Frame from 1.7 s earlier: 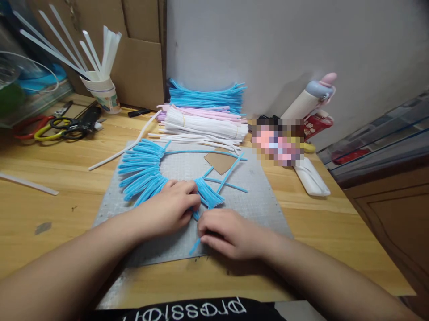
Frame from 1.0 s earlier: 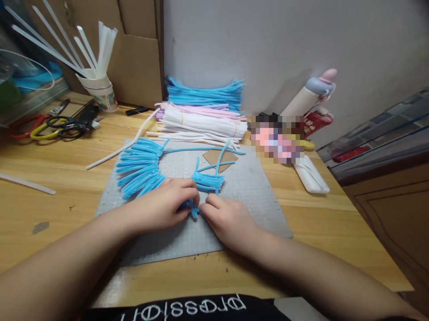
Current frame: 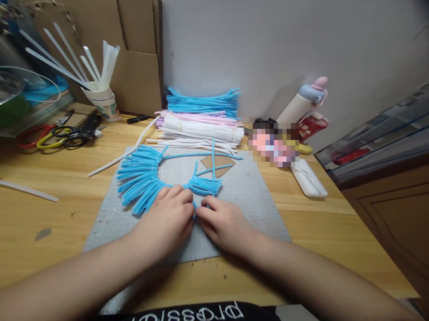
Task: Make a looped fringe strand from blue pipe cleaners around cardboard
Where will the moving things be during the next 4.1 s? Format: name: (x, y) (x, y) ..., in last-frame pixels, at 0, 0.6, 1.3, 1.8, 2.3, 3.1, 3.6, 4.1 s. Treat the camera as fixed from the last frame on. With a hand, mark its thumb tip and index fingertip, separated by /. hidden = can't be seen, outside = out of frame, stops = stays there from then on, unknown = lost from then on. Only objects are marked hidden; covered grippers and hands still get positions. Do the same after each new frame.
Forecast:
left hand: (190, 215)/(189, 220) (184, 219)/(198, 212) (175, 220)/(182, 208) (176, 216)/(176, 219) (177, 217)/(177, 214) (178, 214)/(179, 208) (176, 214)/(179, 210) (180, 216)/(185, 213)
right hand: (202, 218)/(200, 220) (197, 226)/(192, 229) (198, 215)/(195, 218) (197, 212)/(193, 214) (196, 211)/(191, 214) (195, 209)/(190, 212) (196, 210)/(191, 214) (197, 212)/(191, 216)

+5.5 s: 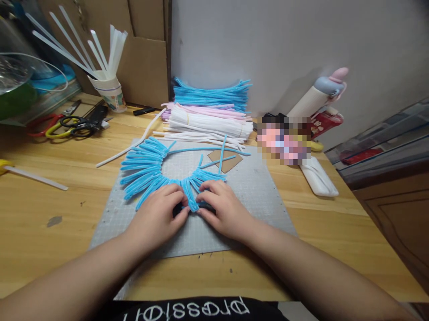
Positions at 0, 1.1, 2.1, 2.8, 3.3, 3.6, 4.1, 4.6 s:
left hand: (188, 207)/(187, 210) (187, 209)/(186, 212) (177, 210)/(189, 206) (183, 210)/(185, 206) (186, 211)/(186, 210) (182, 211)/(184, 212) (179, 206)/(185, 207) (178, 206)/(182, 207)

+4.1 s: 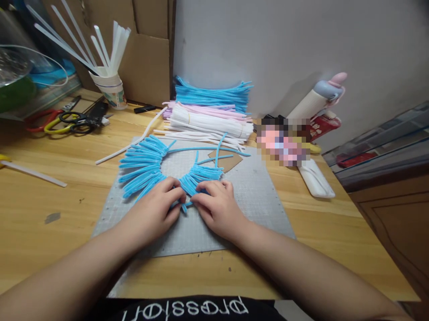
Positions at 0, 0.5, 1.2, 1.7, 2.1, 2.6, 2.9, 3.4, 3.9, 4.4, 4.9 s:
left hand: (179, 205)/(186, 206) (179, 205)/(183, 205) (180, 206)/(184, 208) (181, 202)/(187, 200) (187, 205)/(186, 209) (193, 201)/(190, 206) (191, 201)/(189, 205) (187, 200)/(196, 197) (185, 207)/(192, 204) (184, 205)/(186, 207) (186, 205)/(188, 205)
right hand: (197, 203)/(192, 204) (197, 203)/(192, 202) (197, 202)/(193, 202) (193, 205)/(189, 207) (194, 209)/(191, 203) (203, 197)/(200, 197) (210, 191)/(206, 190) (201, 198)/(197, 200) stops

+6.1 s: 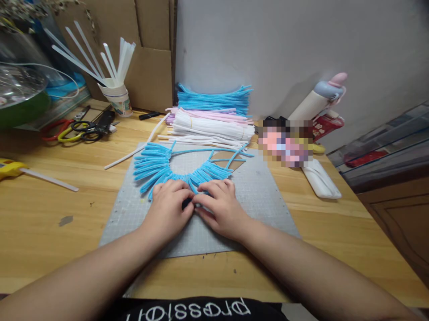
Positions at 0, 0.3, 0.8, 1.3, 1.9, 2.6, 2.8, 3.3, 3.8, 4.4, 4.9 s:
left hand: (192, 201)/(196, 201) (193, 202)/(193, 206) (185, 196)/(187, 195) (185, 204)/(192, 202) (194, 201)/(193, 197) (188, 203)/(190, 209) (187, 205)/(188, 208) (186, 203)/(187, 206) (191, 198)/(197, 196) (188, 198)/(195, 197) (191, 203)/(196, 197)
right hand: (198, 207)/(194, 201) (203, 202)/(198, 200) (201, 200)/(199, 200) (205, 196)/(202, 197) (202, 197)/(200, 198) (202, 198)/(201, 198) (206, 196)/(202, 196) (203, 197)/(199, 197) (203, 200)/(201, 201) (204, 197)/(202, 198) (204, 197)/(203, 198)

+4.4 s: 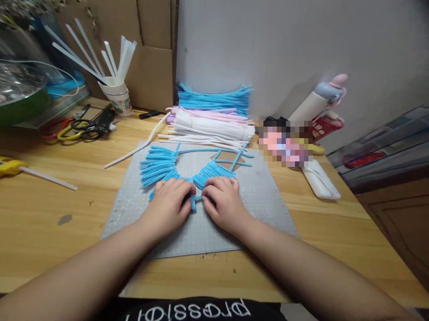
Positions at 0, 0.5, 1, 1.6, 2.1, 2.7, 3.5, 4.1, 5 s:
blue pipe cleaner fringe strand: (175, 174) (176, 174) (176, 175) (177, 177) (178, 176) (174, 174) (172, 173) (170, 162) (172, 163)
left hand: (188, 198)/(195, 196) (191, 203)/(196, 197) (195, 201)/(194, 203) (196, 201)/(194, 204) (195, 200)/(194, 203) (193, 196)/(194, 199) (184, 199)/(182, 207) (192, 184)/(196, 188) (182, 197)/(194, 197)
right hand: (205, 196)/(202, 198) (205, 197)/(203, 198) (205, 194)/(201, 190) (272, 163)/(269, 159) (199, 202)/(195, 194) (209, 193)/(201, 191) (205, 191)/(202, 191) (201, 193)/(198, 194) (203, 198)/(198, 200)

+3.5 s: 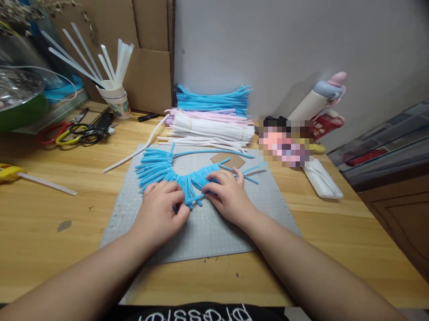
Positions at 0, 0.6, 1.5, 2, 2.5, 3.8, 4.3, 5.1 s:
blue pipe cleaner fringe strand: (172, 177) (169, 165) (172, 167) (171, 166) (172, 169) stops
left hand: (185, 203)/(183, 210) (192, 187)/(196, 191) (182, 200)/(195, 200) (190, 198)/(194, 201) (190, 194)/(199, 198) (191, 201)/(192, 201) (193, 198)/(191, 202) (183, 201)/(190, 205)
right hand: (206, 194)/(203, 193) (202, 196)/(199, 197) (203, 201)/(198, 203) (206, 202)/(201, 203) (204, 195)/(201, 196) (208, 199)/(204, 201) (212, 193)/(203, 192) (203, 201)/(202, 203)

